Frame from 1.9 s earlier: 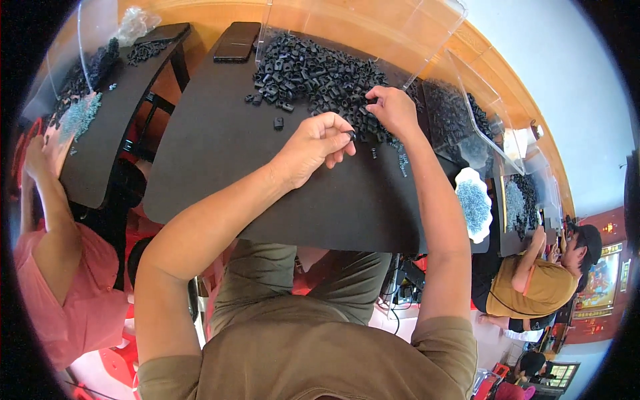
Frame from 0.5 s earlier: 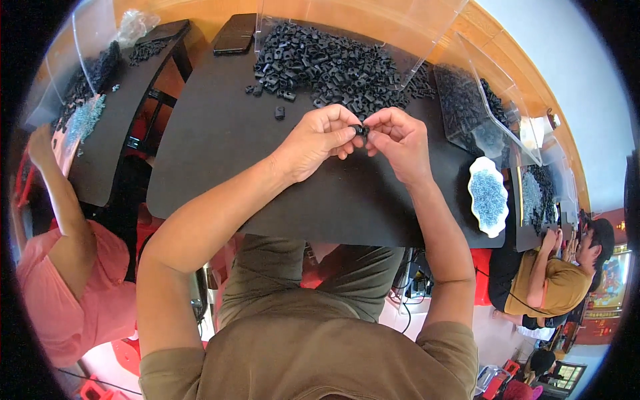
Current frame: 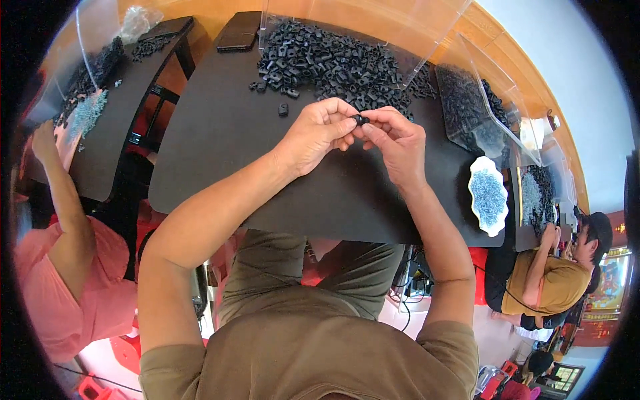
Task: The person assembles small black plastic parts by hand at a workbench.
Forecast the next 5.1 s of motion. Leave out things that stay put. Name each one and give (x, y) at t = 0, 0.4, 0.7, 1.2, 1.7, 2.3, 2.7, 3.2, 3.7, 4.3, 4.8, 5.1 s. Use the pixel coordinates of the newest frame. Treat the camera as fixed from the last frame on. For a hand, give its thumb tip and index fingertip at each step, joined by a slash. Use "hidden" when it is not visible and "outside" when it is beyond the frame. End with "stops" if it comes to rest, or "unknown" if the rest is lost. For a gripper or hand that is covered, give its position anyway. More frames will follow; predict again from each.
black plastic housing: (358, 119) (362, 123) (363, 126) (365, 128) (364, 136) (364, 138) (448, 114) (507, 102) hidden hidden hidden hidden
black plastic housing: hidden hidden hidden hidden hidden hidden hidden hidden hidden (346, 113) (360, 126) (362, 130)
tiny metal spring: (383, 139) (383, 139) (383, 139) (383, 139) (383, 139) (383, 139) (383, 139) (383, 139) (383, 139) (382, 139) (381, 138) (371, 127)
left hand: (354, 118)/(357, 117) (357, 118)/(362, 122) (359, 120)/(363, 123) (363, 123)/(364, 125) (362, 134)/(357, 135) (362, 134)/(362, 136) (371, 139)/(368, 143) (371, 185)/(366, 177) (363, 169)/(359, 163) (353, 118)/(350, 115) (359, 138)/(358, 130) (361, 139)/(359, 133)
right hand: (367, 126)/(363, 116) (376, 122)/(370, 119) (378, 124)/(374, 122) (378, 127)/(380, 129) (372, 138)/(378, 141) (366, 141)/(374, 142) (371, 142)/(377, 134) (512, 107)/(514, 103) (376, 99)/(380, 93) (360, 124)/(360, 113) (385, 137)/(387, 134) (376, 122)/(378, 121)

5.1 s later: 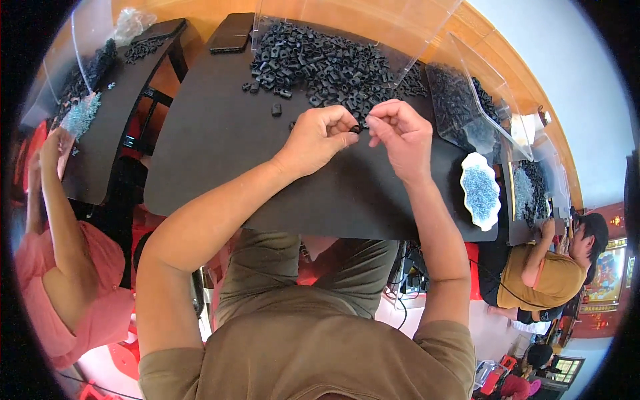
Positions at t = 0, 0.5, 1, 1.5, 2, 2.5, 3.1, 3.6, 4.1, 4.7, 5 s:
black plastic housing: (356, 129) (352, 131) (353, 125) (354, 126) (354, 127) (353, 124) (347, 111) (347, 109) (338, 100) stops
small black plastic insert: hidden hidden hidden hidden hidden hidden (368, 83) (362, 89) (354, 97) (344, 97) (343, 102)
left hand: (354, 138)/(353, 133) (353, 139)/(353, 134) (352, 131)/(354, 129) (352, 132)/(354, 131) (351, 133)/(354, 131) (350, 129)/(353, 127) (345, 112)/(347, 114) (341, 109)/(348, 107) (332, 96)/(335, 94) (334, 94)/(336, 92) (333, 96)/(333, 98)
right hand: (369, 121)/(372, 120) (359, 134)/(364, 131) (372, 96)/(371, 90) (369, 97)/(374, 96) (369, 100)/(368, 94) (374, 94)/(373, 91) (377, 78)/(370, 79) (373, 77)/(364, 74) (360, 86)/(358, 91) (351, 87)/(354, 93) (352, 91)/(354, 98)

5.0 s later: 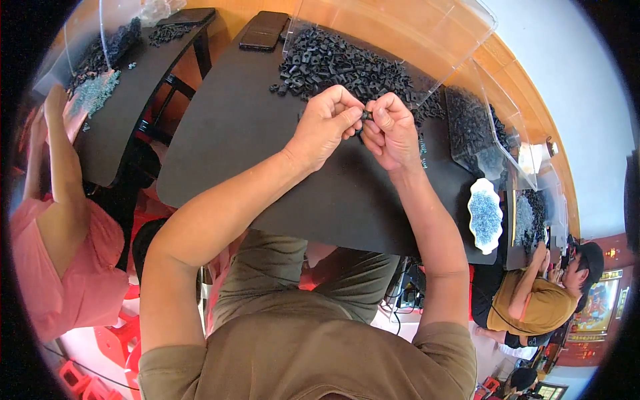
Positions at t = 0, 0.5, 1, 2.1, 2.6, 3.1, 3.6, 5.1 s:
left hand: (361, 109)/(360, 111) (365, 111)/(362, 114) (357, 110)/(355, 105) (356, 120)/(358, 118) (345, 106)/(350, 102) (354, 144)/(364, 130) (357, 142)/(362, 132) (368, 133)/(366, 137)
right hand: (380, 107)/(380, 113) (372, 109)/(379, 114) (463, 94)/(464, 93) (389, 117)/(390, 109) (391, 133)/(391, 126) (400, 134)/(402, 133) (424, 141)/(424, 141) (379, 143)/(383, 142)

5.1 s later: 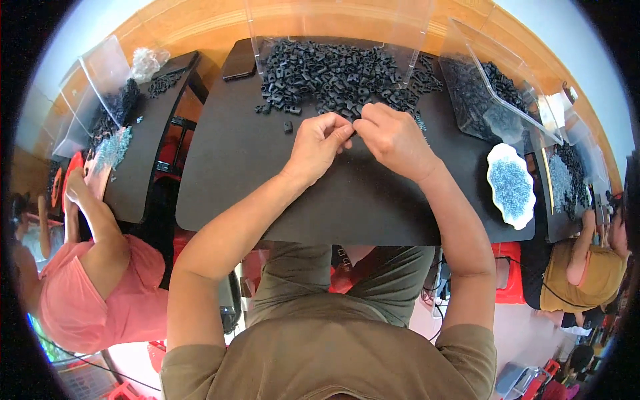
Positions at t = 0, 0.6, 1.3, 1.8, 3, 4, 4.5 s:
black plastic housing: hidden (350, 121) (350, 122) (351, 122) (352, 124) (454, 75) (498, 59)
left hand: (352, 127)/(353, 132) (345, 122)/(351, 120) (347, 124)/(350, 123) (345, 121)/(351, 122) (347, 118)/(351, 122) (350, 122)/(350, 127) (313, 91)/(319, 88)
right hand: (365, 134)/(367, 132) (365, 117)/(361, 114) (362, 128)/(360, 120) (370, 113)/(361, 106) (361, 125)/(363, 125) (352, 132)/(356, 130) (499, 70)/(499, 60)

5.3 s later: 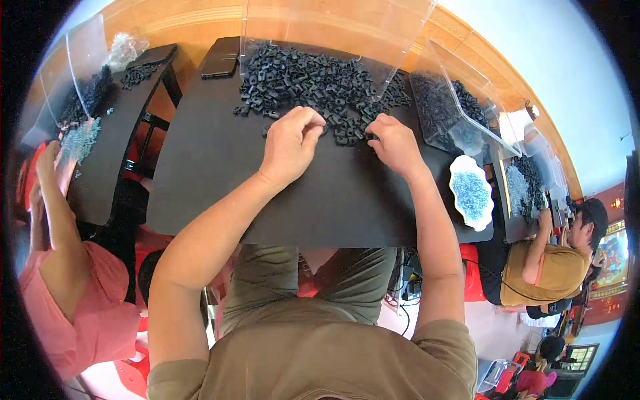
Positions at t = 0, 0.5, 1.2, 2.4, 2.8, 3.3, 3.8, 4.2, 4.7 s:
black plastic housing: (370, 137) (349, 141) (335, 140) (343, 145) (345, 151) (354, 168) stops
left hand: (315, 129)/(316, 124) (340, 150)/(341, 139) (333, 139)/(333, 141) (337, 148)/(342, 144) (342, 154)/(344, 152) (351, 172)/(352, 170) stops
right hand: (373, 141)/(373, 135) (358, 141)/(354, 138) (385, 144)/(389, 141) (349, 145)/(353, 146) (350, 129)/(354, 137) (334, 123)/(329, 112) (337, 112)/(334, 110) (338, 102)/(337, 98) (339, 102)/(335, 98)

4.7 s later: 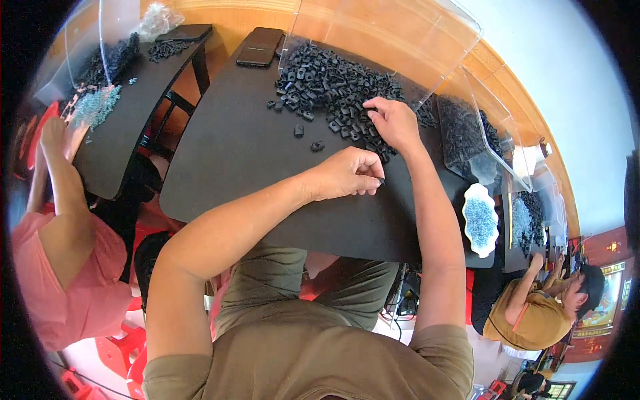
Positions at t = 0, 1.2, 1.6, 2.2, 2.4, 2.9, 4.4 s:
black plastic housing: (382, 181) (382, 182) (381, 183) (381, 183) (382, 181) (375, 156) (376, 164)
small black plastic insert: hidden hidden hidden hidden hidden (392, 150) (378, 165)
left hand: (377, 185)/(377, 183) (378, 188)/(378, 185) (378, 187)/(379, 185) (376, 188)/(379, 186) (378, 186)/(378, 184) (372, 159)/(374, 157) (370, 162)/(373, 160)
right hand: (372, 115)/(368, 109) (349, 126)/(340, 108) (394, 131)/(380, 129) (355, 122)/(353, 114) (354, 120)/(358, 118) (397, 147)/(395, 142) (378, 171)/(386, 171)

